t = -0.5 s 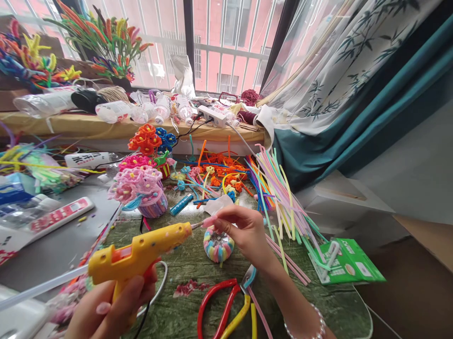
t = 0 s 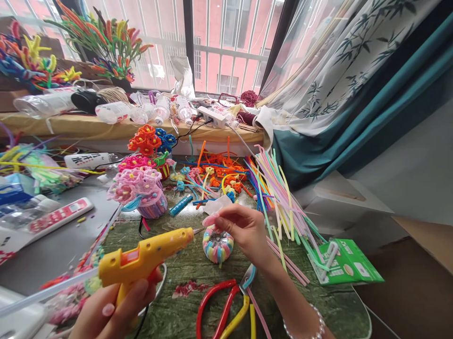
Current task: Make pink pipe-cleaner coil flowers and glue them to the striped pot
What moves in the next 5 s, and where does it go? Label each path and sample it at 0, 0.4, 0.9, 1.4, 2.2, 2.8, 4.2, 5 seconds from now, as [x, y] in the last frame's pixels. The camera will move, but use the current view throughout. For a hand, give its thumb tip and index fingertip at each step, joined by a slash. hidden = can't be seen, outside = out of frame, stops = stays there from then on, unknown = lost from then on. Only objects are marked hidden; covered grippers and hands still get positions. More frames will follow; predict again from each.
pink pipe-cleaner coil: [210, 221] [211, 217] [207, 225] [193, 252] [203, 228] [201, 229] stops
pink pipe-cleaner stem: hidden hidden [166, 269] [174, 253] [188, 225] [188, 228] [191, 231] hidden
right hand: [213, 221]/[215, 221] [215, 218]/[215, 218] [211, 226]/[212, 226] [198, 253]/[197, 250] [205, 230]/[209, 230] [203, 232]/[206, 231] [204, 231]/[205, 230] [203, 236]/[203, 232]

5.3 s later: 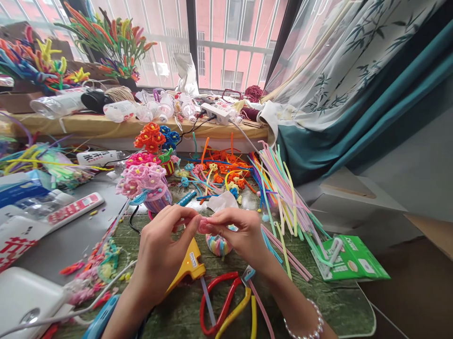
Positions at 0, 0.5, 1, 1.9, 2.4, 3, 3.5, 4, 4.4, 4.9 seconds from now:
pink pipe-cleaner coil: [204, 226] [205, 226] [204, 229] [205, 227] [207, 223] [207, 222] [209, 220] stops
pink pipe-cleaner stem: hidden [197, 220] [181, 219] [124, 221] [200, 216] [199, 217] [200, 216] [201, 216] [202, 221] [217, 243]
left hand: [199, 219]/[198, 223] [195, 220]/[201, 222] [192, 217]/[198, 223] [194, 218]/[199, 221] [196, 217]/[199, 220] [198, 220]/[200, 224] [200, 219]/[202, 219] [197, 220]/[197, 225] [205, 223]/[206, 227] [210, 227]/[212, 228]
right hand: [204, 228]/[204, 226] [207, 226]/[203, 223] [205, 229]/[203, 225] [206, 226]/[206, 223] [210, 221]/[210, 218] [211, 223]/[211, 220] [215, 219]/[214, 219] [218, 218]/[215, 217] stops

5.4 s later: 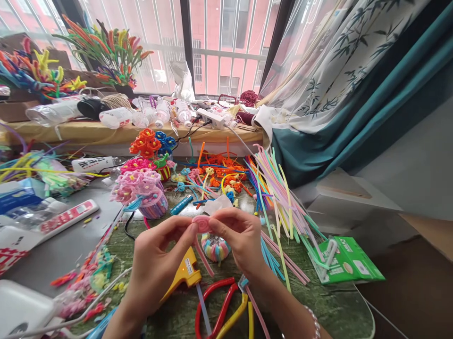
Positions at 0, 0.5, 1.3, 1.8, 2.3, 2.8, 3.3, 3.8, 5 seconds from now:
pink pipe-cleaner stem: [203, 257] [199, 257] [187, 256] [187, 251] [186, 246] [185, 241] [185, 241] [187, 237] [192, 250]
left hand: [201, 229]/[204, 226] [199, 230]/[200, 231] [191, 227]/[197, 232] [194, 224]/[196, 231] [197, 225]/[197, 229] [183, 220]/[184, 222] [171, 211]/[161, 240] [155, 203]/[168, 209] [176, 229]/[169, 243]
right hand: [208, 222]/[212, 220] [201, 229]/[199, 222] [206, 229]/[198, 229] [209, 228]/[197, 228] [208, 229]/[202, 229] [207, 226]/[206, 226] [205, 228]/[205, 226] [205, 226]/[202, 226] [208, 227]/[210, 228]

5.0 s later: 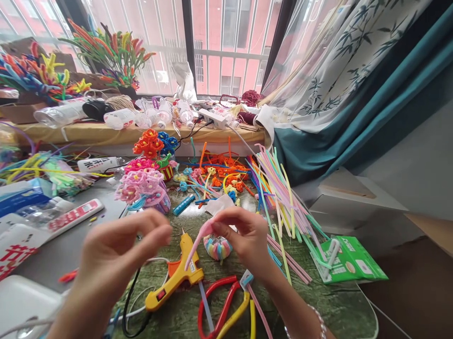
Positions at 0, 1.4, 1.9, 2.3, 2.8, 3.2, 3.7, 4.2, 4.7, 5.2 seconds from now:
pink pipe-cleaner coil: [207, 228] [206, 225] [206, 223] [207, 224] [206, 225] [206, 229] [203, 223] [199, 232] stops
pink pipe-cleaner stem: [195, 247] [197, 228] [192, 253] [192, 254] [197, 253] [190, 262] [196, 258] [196, 255] [200, 247] hidden
left hand: [179, 226]/[172, 240] [197, 232]/[199, 230] [200, 232]/[199, 229] [200, 232]/[202, 229] [204, 231]/[204, 229] [202, 234]/[202, 235] [203, 230]/[200, 230] [193, 231]/[196, 229] stops
right hand: [211, 225]/[213, 226] [211, 224]/[213, 226] [210, 226]/[212, 223] [213, 226]/[214, 225] [212, 221]/[215, 221] [206, 223]/[207, 228] [206, 226]/[210, 225] [199, 235]/[201, 238] [202, 232]/[196, 229] [204, 231]/[196, 230]

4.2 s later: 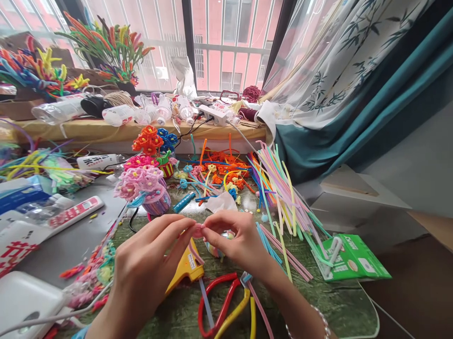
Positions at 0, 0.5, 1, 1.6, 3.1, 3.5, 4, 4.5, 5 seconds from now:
pink pipe-cleaner stem: [195, 253] [199, 245] hidden hidden [194, 251] [195, 252] [196, 253] [176, 270] [163, 296]
left hand: [192, 228]/[196, 227] [191, 230]/[194, 230] [191, 228]/[196, 228] [190, 230]/[197, 232] [199, 234]/[202, 229] [199, 235]/[203, 227] [198, 235]/[206, 230] [200, 228]/[203, 228] [197, 227]/[195, 234]
right hand: [198, 233]/[200, 235] [201, 229]/[195, 227] [204, 229]/[195, 228] [206, 230]/[198, 230] [197, 237]/[203, 220] [203, 228]/[205, 230] stops

